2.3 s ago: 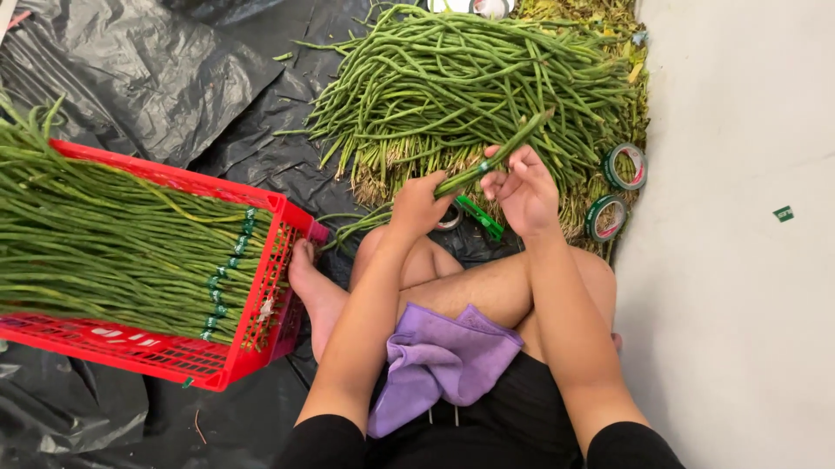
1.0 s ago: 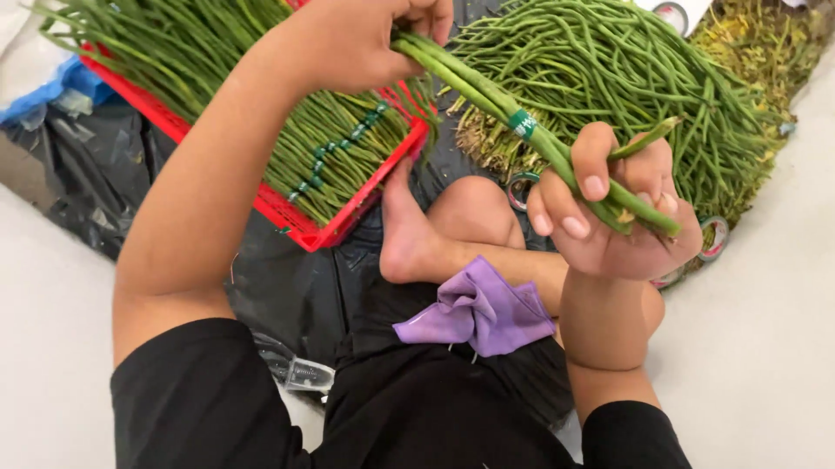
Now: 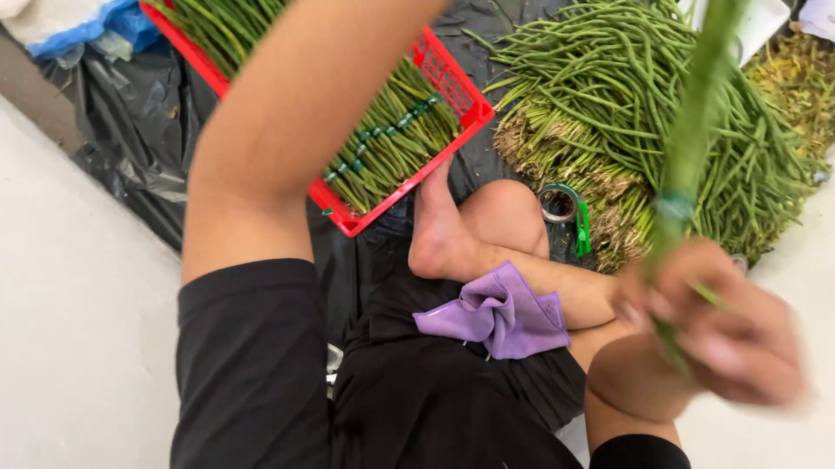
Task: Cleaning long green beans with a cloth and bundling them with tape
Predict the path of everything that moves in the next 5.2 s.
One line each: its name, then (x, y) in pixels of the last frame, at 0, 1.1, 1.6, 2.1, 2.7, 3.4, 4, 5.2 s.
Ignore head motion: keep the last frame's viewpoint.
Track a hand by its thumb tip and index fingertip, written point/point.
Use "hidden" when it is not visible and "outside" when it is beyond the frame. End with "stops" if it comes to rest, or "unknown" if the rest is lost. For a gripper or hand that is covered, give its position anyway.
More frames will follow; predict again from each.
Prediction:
taped bundle of long green beans: (695, 117) (382, 13) (382, 0) (369, 15) (365, 13) (374, 25) (377, 29) (373, 14)
right hand: (712, 349)/(699, 356) (440, 139)/(446, 135) (421, 127)/(430, 123) (425, 136)/(432, 138) (418, 104)/(420, 104) (535, 100)/(521, 105) (534, 112)/(519, 123) (533, 150)/(535, 159)

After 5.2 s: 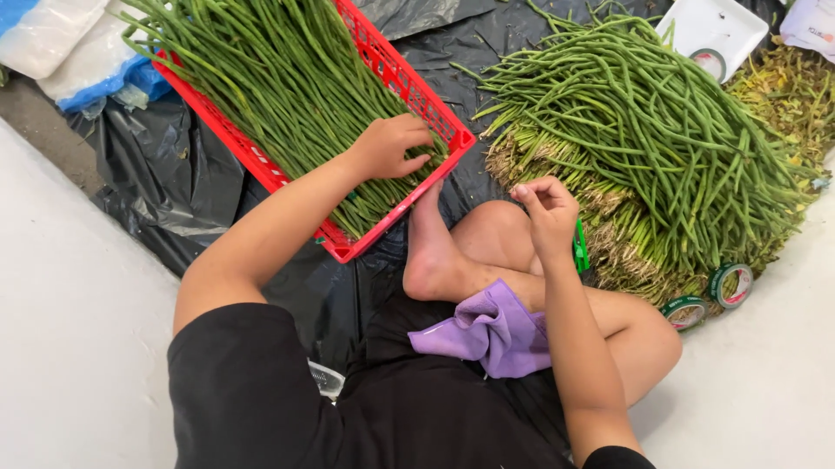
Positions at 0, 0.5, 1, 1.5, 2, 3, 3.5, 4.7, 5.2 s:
taped bundle of long green beans: (359, 78) (361, 80) (359, 77) (356, 76) (350, 63) (399, 69) stops
left hand: (431, 159)/(427, 148) (438, 158)/(426, 161) (425, 164)/(436, 163) (414, 129)/(427, 118) (404, 130)/(396, 123) (571, 225)/(568, 201) (579, 213)/(574, 178) (586, 220)/(593, 198) (582, 240)/(588, 223)
right hand: (523, 185)/(525, 193) (563, 203)/(552, 207) (539, 211)/(535, 205) (536, 216)/(538, 214) (521, 223)/(529, 219) (633, 253)/(632, 237) (637, 258)/(630, 241) (613, 250)/(608, 238) (597, 259)/(596, 243)

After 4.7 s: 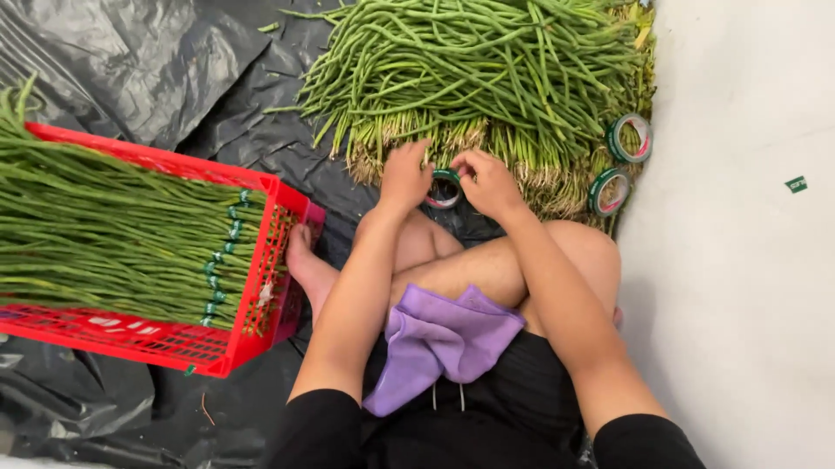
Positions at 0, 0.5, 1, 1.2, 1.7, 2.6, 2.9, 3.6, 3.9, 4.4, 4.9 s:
single long green bean: hidden hidden hidden hidden hidden hidden (496, 116) (480, 126) (489, 126) stops
left hand: (434, 165)/(429, 141) (442, 184)/(440, 165) (441, 195)/(433, 201) (446, 195)/(435, 201) (453, 199)/(440, 206) (458, 159)/(457, 158) (455, 155)/(453, 151) (462, 160)/(459, 154) (464, 158)/(464, 151) (489, 169)/(488, 150) (486, 166)/(489, 142)
right hand: (465, 178)/(453, 171) (460, 193)/(455, 179) (532, 144)/(540, 119) (549, 129)/(547, 114) (527, 136)/(528, 130) (509, 137)/(519, 132) (499, 147)/(509, 147) (495, 156)/(501, 150) (502, 169)/(506, 159) (504, 173)/(506, 159) (505, 159)/(514, 170)

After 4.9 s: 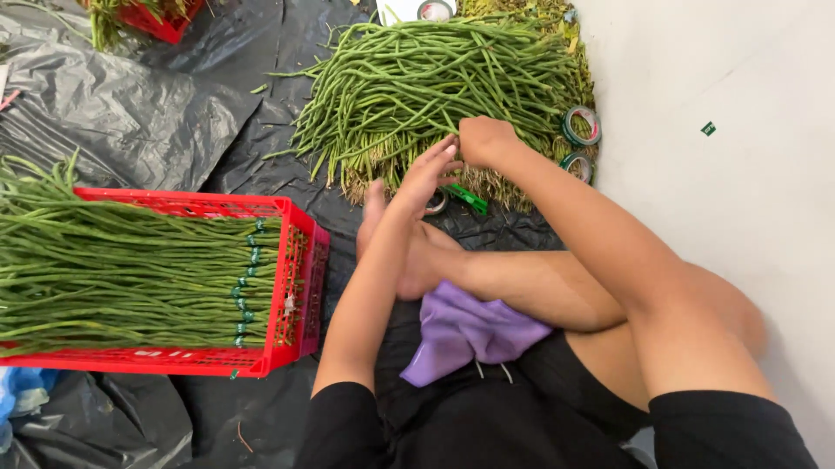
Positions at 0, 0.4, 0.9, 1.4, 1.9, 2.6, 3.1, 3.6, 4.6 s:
single long green bean: (450, 120) (443, 137) (438, 141) (434, 161) (437, 157) (438, 149) (432, 152) (437, 153) (447, 155)
left hand: (452, 147)/(451, 132) (430, 170)/(433, 157) (446, 173)/(455, 168) (435, 182)/(441, 182) (446, 183)/(455, 181) (456, 181)/(460, 178) (456, 187)/(455, 184) (458, 184)/(457, 176) (463, 194)/(468, 186)
right hand: (467, 142)/(477, 150) (460, 173)/(465, 168) (459, 188)/(457, 171) (486, 171)/(484, 169) (455, 218)/(454, 211) (450, 208)/(449, 200) (452, 199)/(453, 191) (453, 196)/(454, 182) (467, 183)/(462, 180)

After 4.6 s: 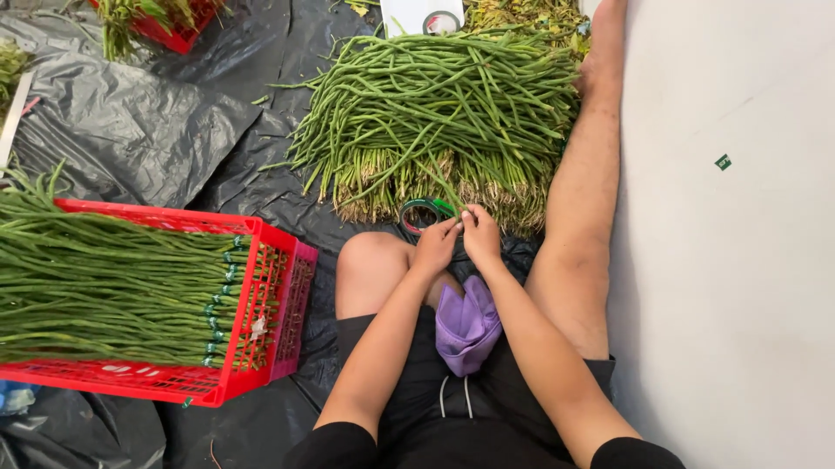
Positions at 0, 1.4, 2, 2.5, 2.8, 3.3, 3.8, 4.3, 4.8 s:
single long green bean: (444, 185) (412, 190) (419, 187) (417, 189) (418, 190) (424, 188) (441, 183) (463, 229) (474, 238)
left hand: (458, 227)/(464, 218) (441, 214)/(449, 216) (457, 216)/(460, 221) (424, 203)/(429, 196) (421, 198)/(428, 194) (429, 202)/(436, 201) (452, 217)/(457, 214) (483, 298)/(481, 294) (486, 286)/(484, 284)
right hand: (464, 214)/(460, 210) (458, 221)/(455, 216) (463, 220)/(455, 221) (444, 237)/(441, 247) (440, 241)/(442, 252) (461, 230)/(458, 240) (532, 186)/(518, 190) (533, 183)/(521, 185) (467, 215)/(467, 209)

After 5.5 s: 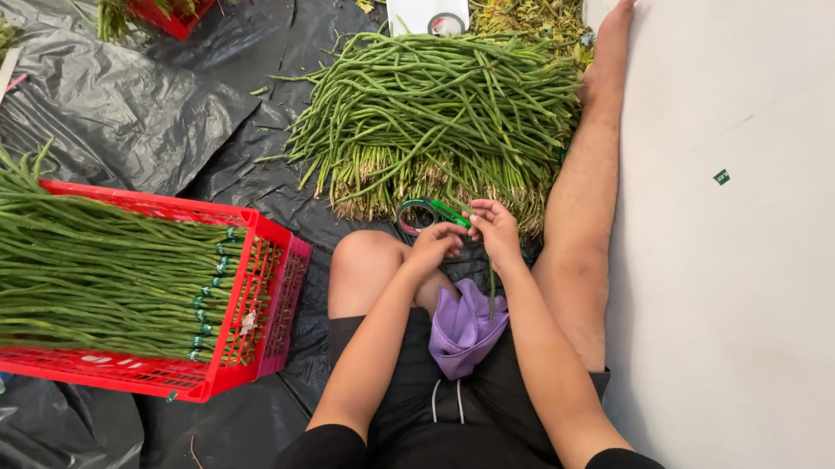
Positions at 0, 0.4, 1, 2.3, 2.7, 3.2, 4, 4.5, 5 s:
single long green bean: (485, 245) (484, 251) (476, 256) (413, 205) (409, 200) (406, 199) (376, 185) (420, 181) (455, 211)
purple cloth: (466, 328) (466, 328) (466, 328) (466, 328) (466, 328) (466, 328) (463, 326) (468, 282) (478, 264)
left hand: (458, 242)/(465, 232) (449, 223)/(457, 214) (447, 213)/(452, 208) (376, 193)/(381, 193) (416, 194)/(422, 194) (389, 191)/(394, 188) (357, 194)/(354, 196) (387, 193)/(388, 192) (440, 212)/(437, 208)
right hand: (472, 217)/(473, 204) (461, 224)/(459, 210) (453, 230)/(447, 215) (485, 222)/(493, 220) (475, 215)/(476, 210) (474, 216)/(472, 212) (470, 300)/(467, 289) (473, 230)/(472, 218) (497, 216)/(494, 207)

